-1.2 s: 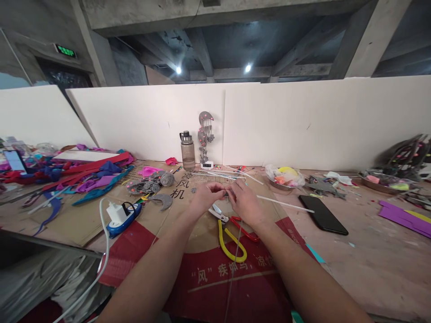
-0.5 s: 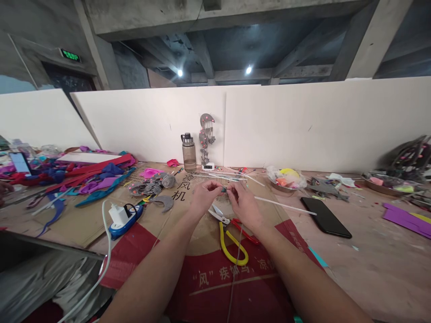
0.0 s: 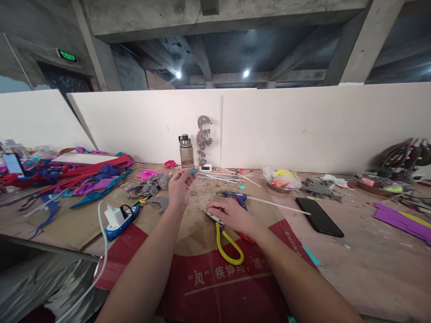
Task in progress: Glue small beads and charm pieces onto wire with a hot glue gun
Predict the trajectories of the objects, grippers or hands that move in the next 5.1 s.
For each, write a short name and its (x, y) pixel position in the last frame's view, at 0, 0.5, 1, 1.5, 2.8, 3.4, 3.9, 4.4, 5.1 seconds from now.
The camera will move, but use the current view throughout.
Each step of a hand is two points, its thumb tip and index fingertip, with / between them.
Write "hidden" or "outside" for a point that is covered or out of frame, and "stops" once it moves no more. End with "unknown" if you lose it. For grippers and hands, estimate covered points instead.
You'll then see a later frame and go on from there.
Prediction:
blue hot glue gun: (237, 198) (235, 197) (239, 175) hidden (225, 182) (225, 182) (225, 182) (225, 182) (238, 191)
thin grey wire: (217, 235) (214, 234) (212, 233) (209, 233) (209, 233) (209, 234) (208, 234) (209, 235) (211, 237)
small teal bead piece: (193, 171) (210, 180) (208, 179) (206, 178) (205, 180) (204, 179) (203, 179) (204, 180) (208, 181)
left hand: (192, 172)/(189, 173) (208, 178)/(207, 180) (206, 177)/(204, 179) (204, 177)/(202, 178) (204, 177)/(202, 179) (204, 177)/(202, 179) (203, 176)/(201, 178) (204, 177)/(202, 179) (206, 180)/(206, 180)
right hand: (212, 205)/(210, 212) (236, 204)/(241, 203) (236, 187)/(235, 184) unknown

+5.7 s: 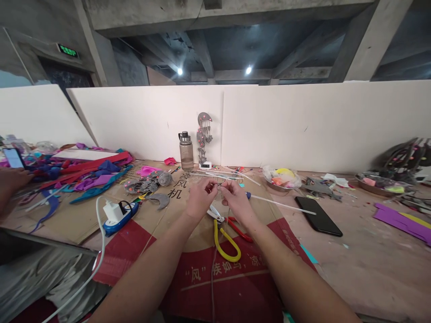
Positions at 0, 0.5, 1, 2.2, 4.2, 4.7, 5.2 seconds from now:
thin grey wire: (215, 247) (228, 246) (229, 247) (229, 245) (215, 250) (216, 242) (227, 244)
small teal charm piece: (242, 185) (242, 185) (242, 185) (242, 185) (242, 185) (218, 181) (217, 184)

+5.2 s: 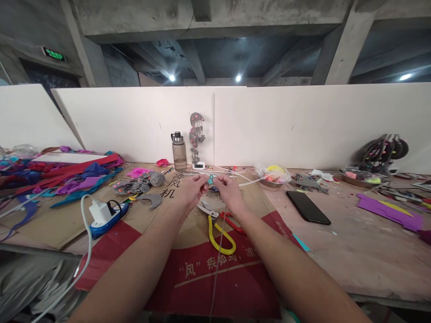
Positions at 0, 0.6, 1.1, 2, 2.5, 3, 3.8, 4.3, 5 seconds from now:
blue hot glue gun: hidden hidden hidden (223, 191) (229, 163) (219, 166) (214, 172) stops
thin grey wire: (222, 238) (221, 241) (221, 241) (222, 236) (208, 234) (202, 231) stops
small teal charm piece: (210, 180) (211, 181) (212, 181) (195, 171) stops
left hand: (211, 177)/(207, 183) (206, 175)/(209, 178) (213, 180)/(211, 182) (195, 170)/(194, 172) stops
right hand: (213, 179)/(214, 183) (215, 180)/(216, 186) (214, 180)/(215, 187) (227, 187)/(232, 190) (230, 174)/(233, 172) (217, 179)/(218, 175) (214, 183)/(215, 172) stops

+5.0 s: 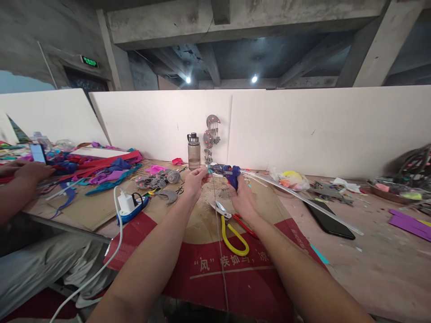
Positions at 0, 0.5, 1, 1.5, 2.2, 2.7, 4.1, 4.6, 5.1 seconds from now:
blue hot glue gun: (230, 173) (231, 173) hidden hidden hidden hidden hidden (237, 191) (237, 191)
thin grey wire: (218, 229) (218, 229) (217, 229) (221, 238) (235, 242) (236, 244) (239, 236) stops
small teal charm piece: (209, 170) (209, 170) (208, 167) (221, 174) (226, 181) (226, 182) (231, 185) stops
left hand: (210, 169)/(208, 170) (209, 168)/(208, 170) (207, 168)/(205, 170) (220, 174)/(219, 175) (225, 179)/(224, 181) (226, 180)/(225, 182) (212, 181)/(202, 184) (215, 179)/(213, 184) (219, 181)/(214, 190)

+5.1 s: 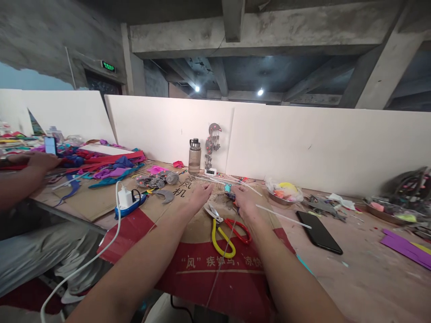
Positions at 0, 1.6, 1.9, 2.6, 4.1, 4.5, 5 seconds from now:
small teal charm piece: (228, 188) (223, 192) (222, 193) stops
right hand: (231, 187)/(232, 191) (228, 190)/(227, 195) (227, 192)/(225, 196) (227, 193)/(225, 196) (227, 192)/(225, 194) (226, 194)/(223, 195) (224, 194)/(221, 195)

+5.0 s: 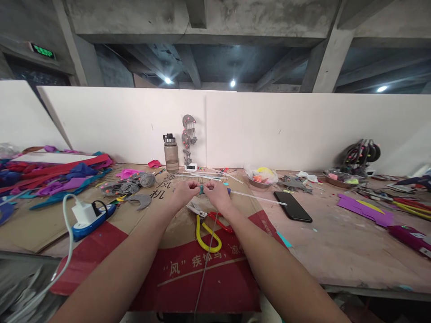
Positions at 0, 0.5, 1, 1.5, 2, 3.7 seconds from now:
blue hot glue gun: (228, 191) hidden hidden hidden hidden (213, 173)
thin grey wire: (211, 238) (213, 238) (214, 237) (213, 240) (211, 242) (196, 235)
small teal charm piece: (201, 188) (203, 189) (203, 190) (201, 190) (201, 187) (188, 178)
left hand: (199, 190)/(201, 191) (201, 190)/(203, 190) (201, 191)/(204, 191) (199, 191)/(199, 193) (200, 187)/(199, 189) (189, 177)/(187, 179)
right hand: (205, 189)/(203, 190) (207, 189)/(205, 191) (207, 189)/(205, 191) (205, 189)/(203, 187) (205, 186)/(203, 190) (213, 182)/(214, 180)

